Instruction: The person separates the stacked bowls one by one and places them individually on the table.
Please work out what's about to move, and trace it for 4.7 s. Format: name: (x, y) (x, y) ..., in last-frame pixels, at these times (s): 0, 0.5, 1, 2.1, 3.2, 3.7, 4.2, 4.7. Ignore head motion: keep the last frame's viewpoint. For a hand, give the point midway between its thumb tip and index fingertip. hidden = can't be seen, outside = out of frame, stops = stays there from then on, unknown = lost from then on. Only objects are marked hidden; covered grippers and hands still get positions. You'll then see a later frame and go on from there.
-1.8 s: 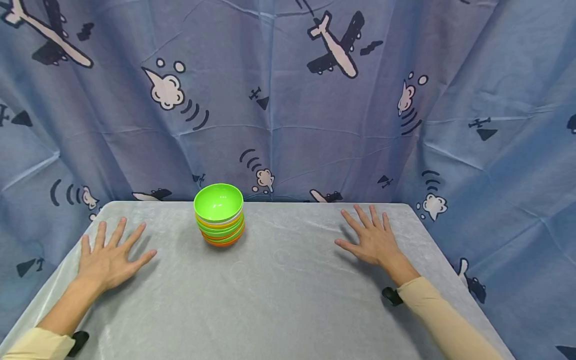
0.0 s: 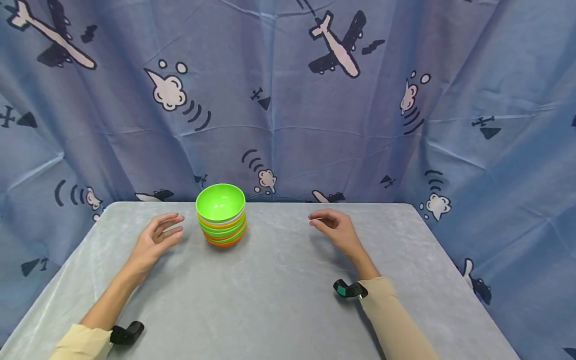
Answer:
green plastic bowl: (220, 203) (220, 203) (220, 203) (220, 203) (220, 202) (220, 203) (219, 197) (241, 179)
left hand: (190, 224) (199, 219) (207, 215) (216, 209) (220, 207) stops
right hand: (322, 220) (305, 215) (286, 212) (259, 203) (240, 201) (240, 201) (240, 195) (260, 180)

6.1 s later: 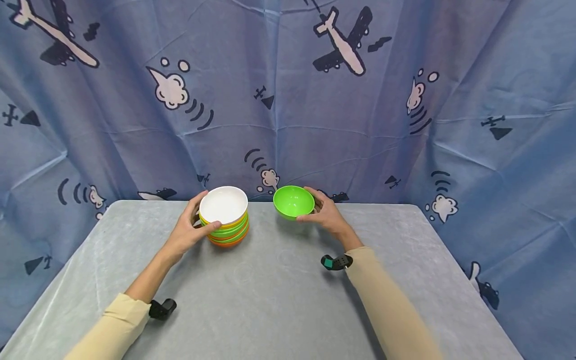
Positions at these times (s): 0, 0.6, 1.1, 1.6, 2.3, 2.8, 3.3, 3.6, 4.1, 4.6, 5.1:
green plastic bowl: (293, 202) (282, 206) stops
right hand: (310, 202) (301, 205) (299, 207) (309, 203) (326, 200) (316, 204) (303, 203) (292, 202) (284, 201) (276, 200) (262, 202)

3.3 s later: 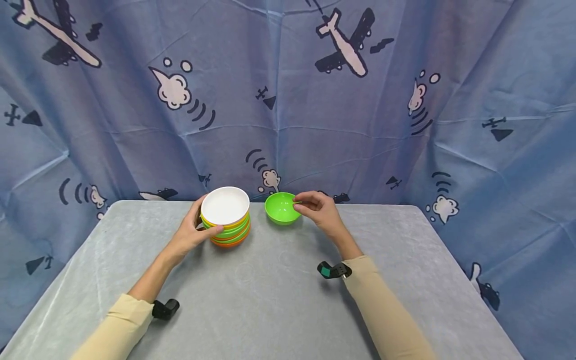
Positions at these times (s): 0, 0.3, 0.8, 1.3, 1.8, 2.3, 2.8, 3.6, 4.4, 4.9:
white plastic bowl: (225, 206) (225, 206) (225, 206) (225, 206) (225, 206) (225, 206) (225, 205) (225, 204) (236, 191) (259, 187)
right hand: (305, 203) (294, 202) (286, 201) (278, 201) (264, 203) (251, 202) (246, 204) (244, 202) (258, 190) (279, 188)

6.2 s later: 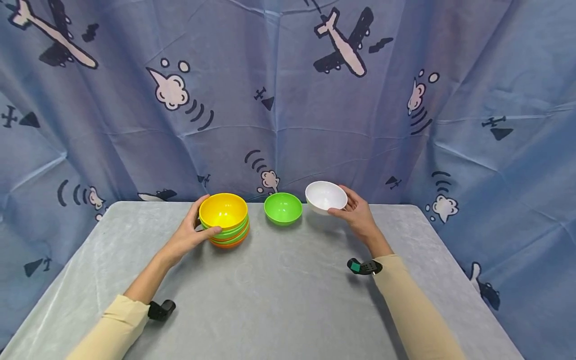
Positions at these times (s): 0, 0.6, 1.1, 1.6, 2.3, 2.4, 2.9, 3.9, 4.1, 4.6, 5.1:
white plastic bowl: (326, 197) (326, 205) stops
right hand: (343, 197) (343, 206) (339, 208) (340, 208) (357, 189) (357, 188) (345, 194) (294, 207) (284, 208) (273, 207) (259, 209)

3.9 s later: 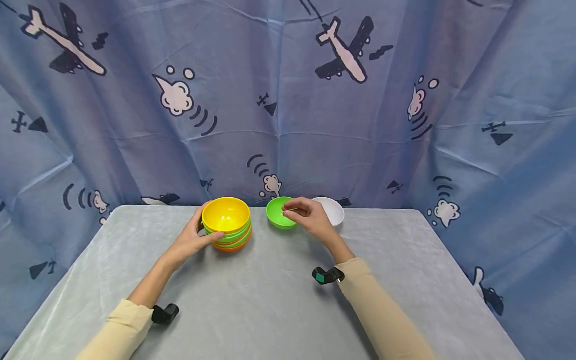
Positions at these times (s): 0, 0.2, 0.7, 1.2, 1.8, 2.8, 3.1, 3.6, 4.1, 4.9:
yellow plastic bowl: (226, 215) (226, 215) (226, 215) (226, 215) (226, 215) (226, 214) (226, 214) (228, 211) (239, 199) (276, 199)
right hand: (296, 211) (287, 212) (276, 211) (262, 213) (249, 213) (243, 213) (243, 212) (245, 208) (258, 197) (293, 197)

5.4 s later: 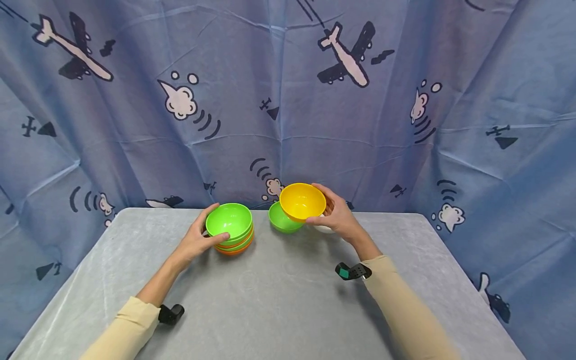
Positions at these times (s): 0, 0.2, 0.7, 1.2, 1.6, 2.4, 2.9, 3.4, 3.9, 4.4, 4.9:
yellow plastic bowl: (302, 202) (313, 202) (343, 201) (363, 207) (369, 213) (369, 217) stops
right hand: (319, 201) (329, 201) (359, 201) (378, 206) (385, 210) (385, 216) (383, 219) (385, 221) (395, 213) (391, 203) (375, 204)

